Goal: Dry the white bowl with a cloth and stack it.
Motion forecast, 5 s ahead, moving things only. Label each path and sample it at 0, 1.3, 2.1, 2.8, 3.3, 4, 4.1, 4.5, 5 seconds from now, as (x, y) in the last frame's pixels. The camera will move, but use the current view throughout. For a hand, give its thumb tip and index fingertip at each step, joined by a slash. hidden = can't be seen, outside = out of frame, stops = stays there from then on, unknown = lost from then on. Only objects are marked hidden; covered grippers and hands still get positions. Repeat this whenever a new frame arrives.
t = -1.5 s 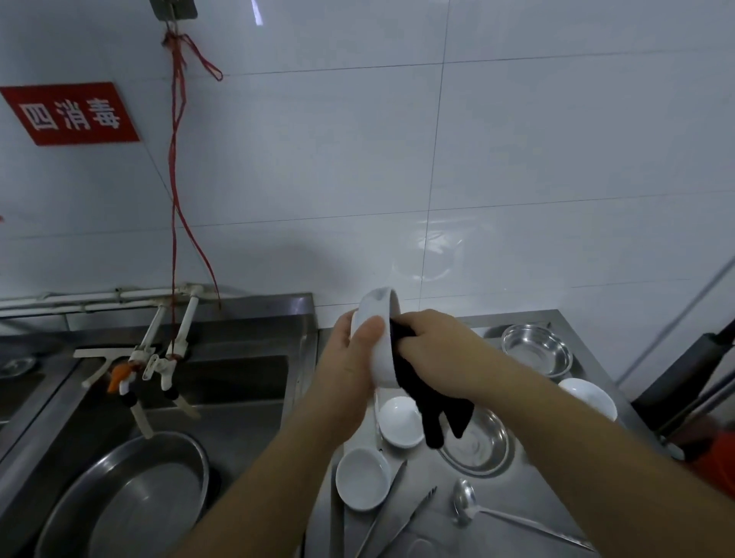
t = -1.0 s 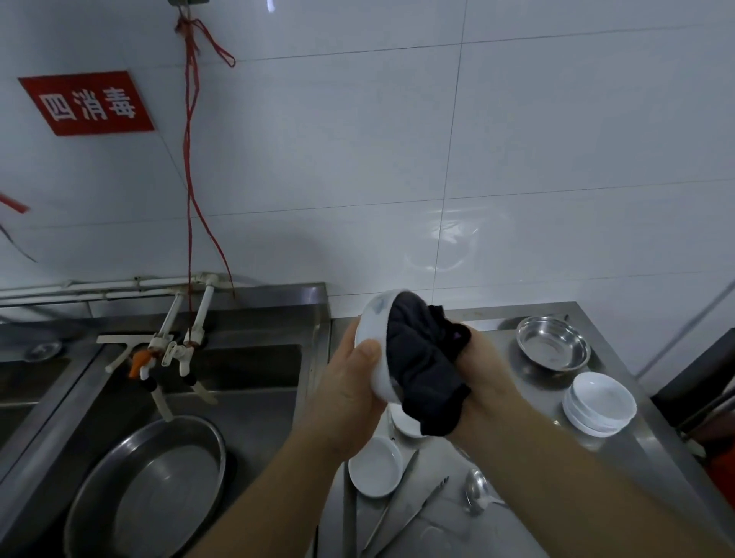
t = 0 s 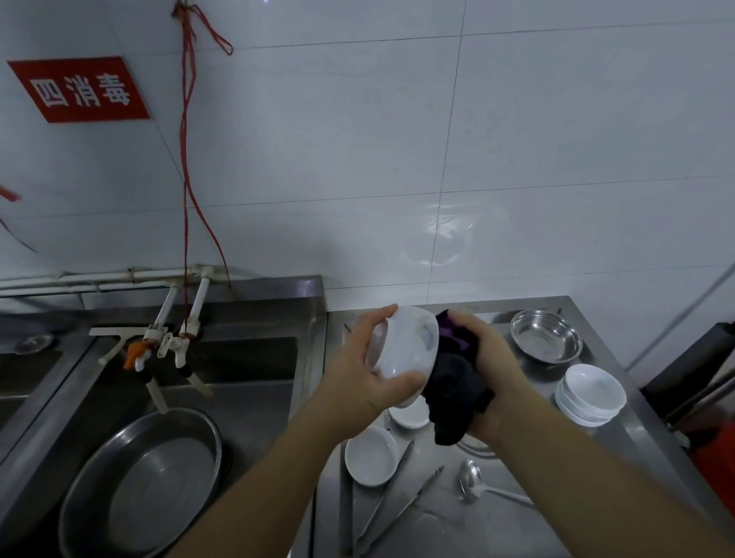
dark cloth with purple patch: (455, 380) (443, 342) (454, 323) (476, 345) (476, 370) (470, 353) (475, 348) (494, 405) (580, 465)
small white bowl: (404, 350) (393, 339) (419, 352) (432, 333) (457, 320) (432, 332) (429, 339) (448, 369) (518, 437)
left hand: (425, 377)/(398, 308) (387, 329)/(394, 319) (402, 345)/(415, 334) (408, 325)/(425, 311) (454, 348)/(463, 319) (447, 375)/(454, 369) (449, 383)/(457, 379) (412, 359)/(418, 355) (486, 425)/(489, 419)
right hand: (435, 315)/(403, 333) (441, 299)/(438, 296) (447, 287)/(430, 292) (460, 295)/(442, 304) (466, 307)/(441, 316) (466, 292)/(459, 307) (443, 310)/(449, 326) (477, 350)/(471, 356) (552, 432)/(556, 431)

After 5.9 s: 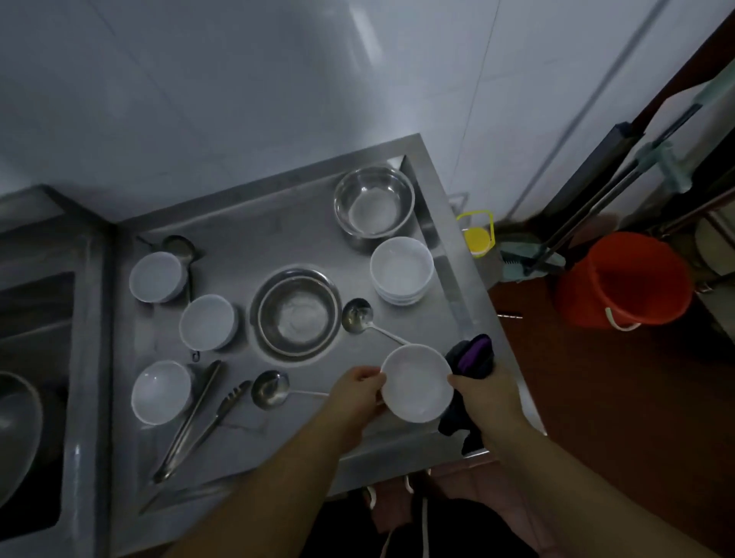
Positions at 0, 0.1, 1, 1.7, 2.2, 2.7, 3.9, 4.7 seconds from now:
dark cloth with purple patch: (467, 380) (465, 382) (453, 369) (380, 358) (235, 394) (194, 426) outside outside
small white bowl: (417, 383) (418, 383) (411, 377) (381, 388) stops
small white bowl: (162, 392) (162, 392) (162, 392) (162, 392) (162, 392) (161, 391) outside outside
left hand: (383, 377)/(386, 375) (385, 379)/(390, 376) (386, 381)/(394, 373) (301, 405)/(304, 392) (152, 446)/(160, 439) (141, 410)/(142, 416) outside outside
right hand: (447, 380)/(460, 364) (449, 381)/(461, 361) (447, 374)/(454, 359) (391, 375)/(383, 358) (250, 407)/(240, 386) (205, 440)/(200, 418) outside outside

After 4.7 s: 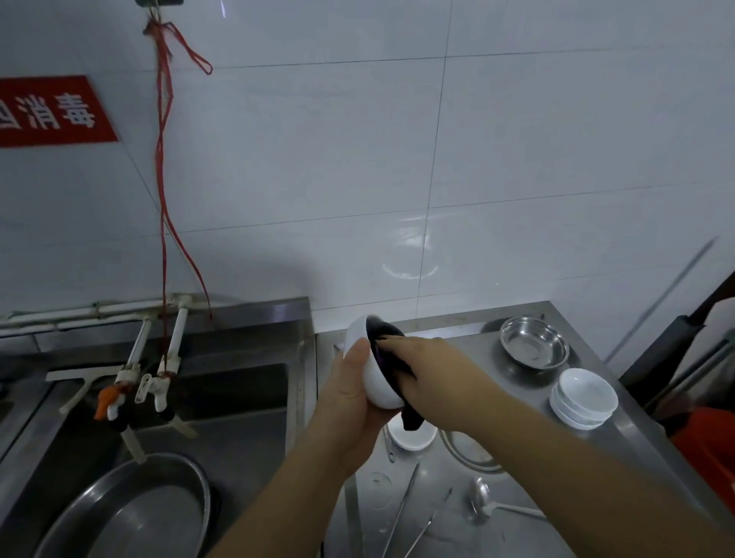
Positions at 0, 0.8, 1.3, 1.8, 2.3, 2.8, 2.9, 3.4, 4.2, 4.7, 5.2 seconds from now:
dark cloth with purple patch: (393, 366) (397, 379) (399, 387) (441, 393) (445, 409) (435, 419) (442, 399) (385, 356) (437, 398) (434, 396) (447, 388)
small white bowl: (372, 361) (368, 361) (366, 361) (383, 369) (398, 359) (378, 352) (362, 351) (388, 404) (402, 370) stops

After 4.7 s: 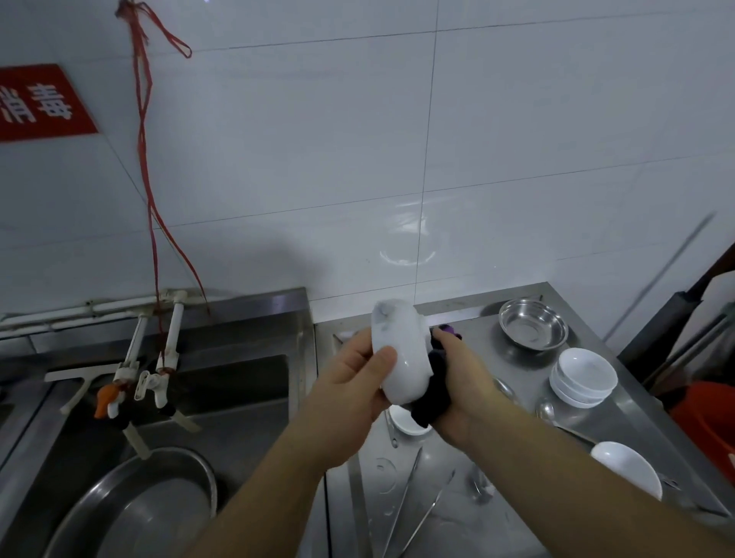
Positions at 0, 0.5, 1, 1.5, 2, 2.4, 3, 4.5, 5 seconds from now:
dark cloth with purple patch: (434, 382) (447, 373) (432, 389) (417, 372) (431, 395) (444, 421) (514, 436) (709, 470) (672, 461)
small white bowl: (401, 351) (403, 355) (397, 347) (386, 352) (394, 369) (410, 386) (459, 408) (666, 470) (637, 467)
left hand: (390, 347)/(405, 323) (380, 344)/(393, 331) (393, 354)/(397, 328) (393, 362)/(405, 347) (418, 392)/(422, 402) (411, 382)/(410, 367) (416, 403)/(425, 402) (619, 465)/(620, 467) (598, 464)/(597, 464)
right hand: (422, 334)/(400, 344) (435, 322)/(420, 337) (420, 343)/(399, 350) (417, 336)/(404, 322) (397, 344)/(409, 349) (426, 359)/(420, 375) (488, 392)/(488, 389) (690, 468)/(689, 444) (664, 466)/(657, 444)

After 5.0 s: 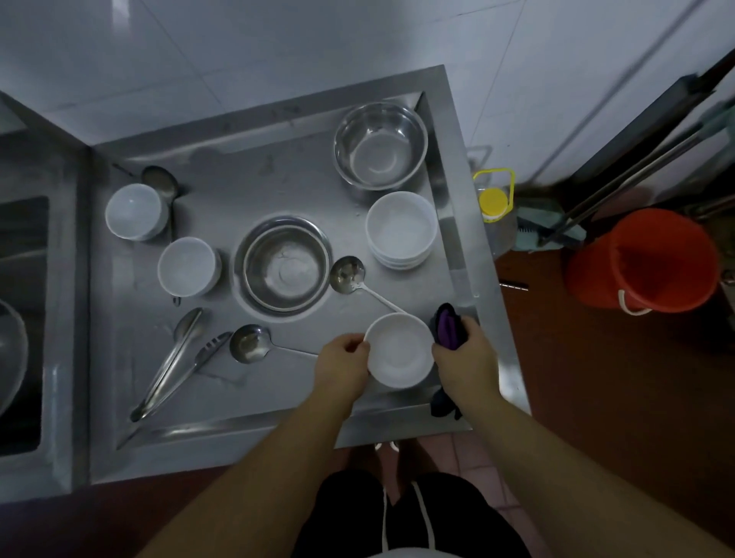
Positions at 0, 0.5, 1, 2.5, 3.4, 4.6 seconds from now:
dark cloth with purple patch: (448, 343) (456, 342) (360, 331) (197, 318) outside outside
small white bowl: (188, 267) (188, 267) (188, 267) (188, 274) (41, 307) outside
left hand: (364, 341)/(369, 338) (351, 350)/(348, 337) (270, 378)/(267, 361) (152, 286)/(169, 295) outside/(36, 317) outside
right hand: (435, 348)/(444, 323) (441, 347)/(450, 324) (366, 354)/(358, 325) (194, 331)/(200, 309) outside outside

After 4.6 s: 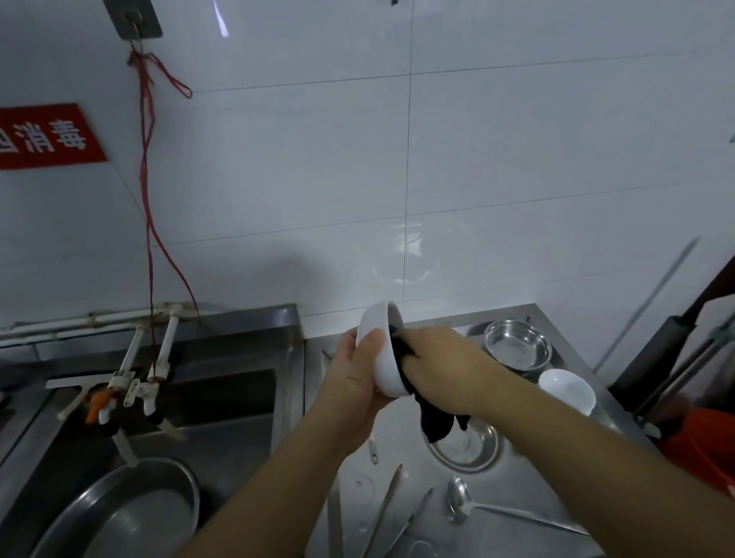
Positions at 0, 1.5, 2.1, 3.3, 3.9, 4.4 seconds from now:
dark cloth with purple patch: (430, 403) (472, 381) (492, 383) (436, 313) (480, 360) (468, 368)
small white bowl: (382, 347) (426, 348) (443, 341) (441, 379) (442, 339) (438, 338)
left hand: (385, 332)/(388, 327) (444, 351)/(416, 318) (404, 333)/(413, 339) (430, 363)/(443, 350) (441, 343)/(444, 309) (445, 342)/(455, 313)
right hand: (404, 352)/(389, 361) (446, 340)/(436, 348) (473, 305)/(459, 331) (428, 319)/(425, 316) (465, 311)/(446, 327) (466, 325)/(446, 335)

